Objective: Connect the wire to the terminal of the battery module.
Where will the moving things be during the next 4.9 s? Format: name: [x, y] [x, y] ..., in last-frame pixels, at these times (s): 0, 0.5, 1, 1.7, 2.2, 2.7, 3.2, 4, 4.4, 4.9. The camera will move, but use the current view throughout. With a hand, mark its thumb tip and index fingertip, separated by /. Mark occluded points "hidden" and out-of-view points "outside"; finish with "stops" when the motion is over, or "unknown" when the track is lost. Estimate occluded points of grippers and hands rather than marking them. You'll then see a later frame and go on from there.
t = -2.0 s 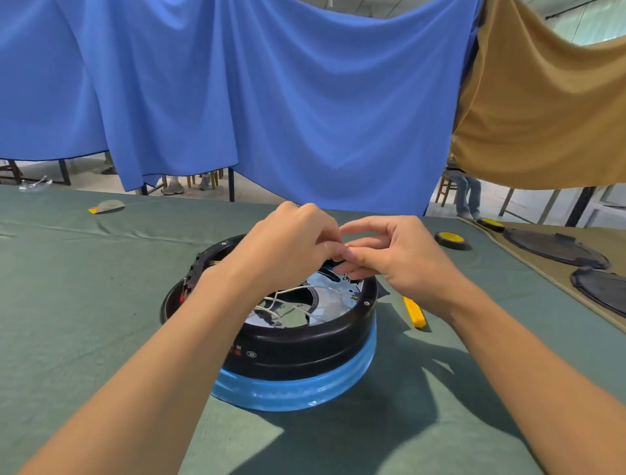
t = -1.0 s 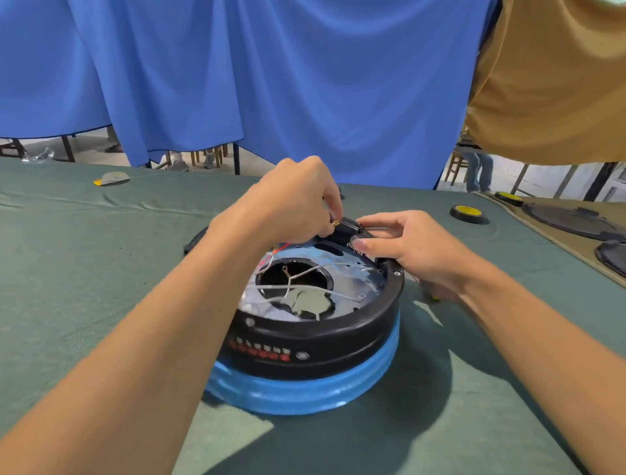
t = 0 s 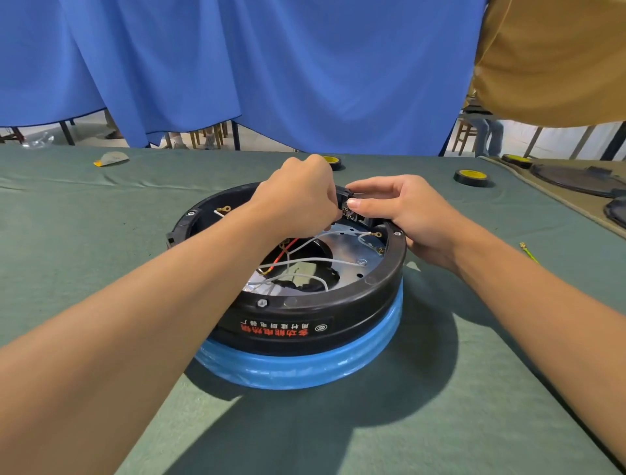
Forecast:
red wire with brass terminals: [281, 255] [266, 253] hidden hidden hidden hidden [283, 252] stops
left hand: [336, 207]/[334, 212] [335, 204]/[335, 213] [335, 207]/[338, 216] [334, 204]/[334, 202] [378, 208]/[371, 216] [378, 237]/[371, 221] [340, 209]/[342, 223] [346, 207]/[331, 229] [347, 207]/[336, 228] [346, 210]/[339, 229]

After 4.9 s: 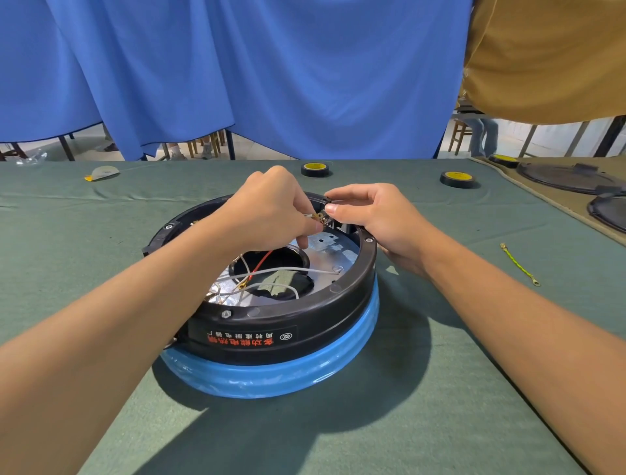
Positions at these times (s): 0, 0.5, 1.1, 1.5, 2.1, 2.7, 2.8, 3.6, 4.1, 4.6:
yellow-green wire with ring terminals: [518, 264] [518, 264] [518, 264] [518, 264] [518, 264] hidden hidden hidden [457, 220] [356, 176]
left hand: [323, 218]/[316, 237] [326, 218]/[316, 236] [325, 218]/[318, 218] [326, 226]/[319, 239] [325, 221]/[321, 221] [331, 220]/[312, 216] [328, 207]/[312, 207] [381, 204]/[342, 231] [383, 181]/[383, 182] [343, 136]/[352, 144]
right hand: [324, 209]/[321, 196] [325, 209]/[322, 195] [331, 202]/[321, 197] [335, 201]/[322, 197] [337, 204]/[318, 194] [374, 177]/[363, 188] [403, 179]/[395, 187] [512, 243]/[496, 236] [427, 203]/[432, 173] [356, 166]/[359, 141]

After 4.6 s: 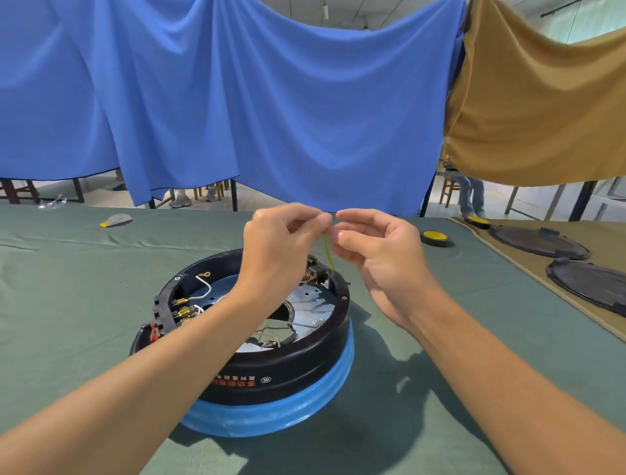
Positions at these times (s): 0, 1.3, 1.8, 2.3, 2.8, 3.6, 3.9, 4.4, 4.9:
left hand: [324, 214]/[331, 220] [305, 268]/[300, 273] [305, 269]/[306, 275] [305, 268]/[304, 271] [307, 268]/[306, 272] [300, 264]/[304, 266] [302, 267]/[306, 270] [304, 266]/[307, 267] [311, 264]/[312, 268]
right hand: [334, 237]/[336, 218] [295, 290]/[311, 266] [295, 292]/[310, 269] [294, 289]/[311, 266] [297, 291]/[310, 267] [294, 291]/[309, 269] [295, 291]/[309, 269] [313, 276]/[308, 277] [325, 266]/[314, 268]

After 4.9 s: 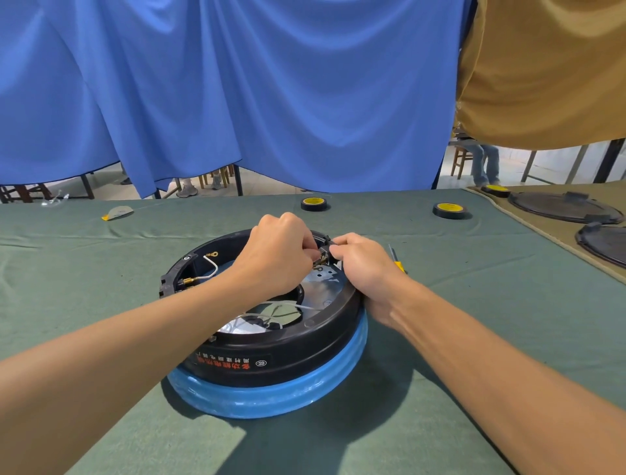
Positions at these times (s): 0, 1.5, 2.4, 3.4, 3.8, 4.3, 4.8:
yellow-green wire with ring terminals: hidden [291, 278] hidden [291, 258] hidden hidden hidden
left hand: [316, 245]/[317, 250] [316, 255]/[312, 254] [307, 249]/[306, 248] [313, 251]/[302, 253] [315, 253]/[314, 254] stops
right hand: [330, 247]/[319, 249] [337, 245]/[325, 247] [339, 243]/[328, 242] [315, 245]/[324, 248] [317, 244]/[327, 246] [329, 243]/[328, 248] [330, 241]/[328, 244]

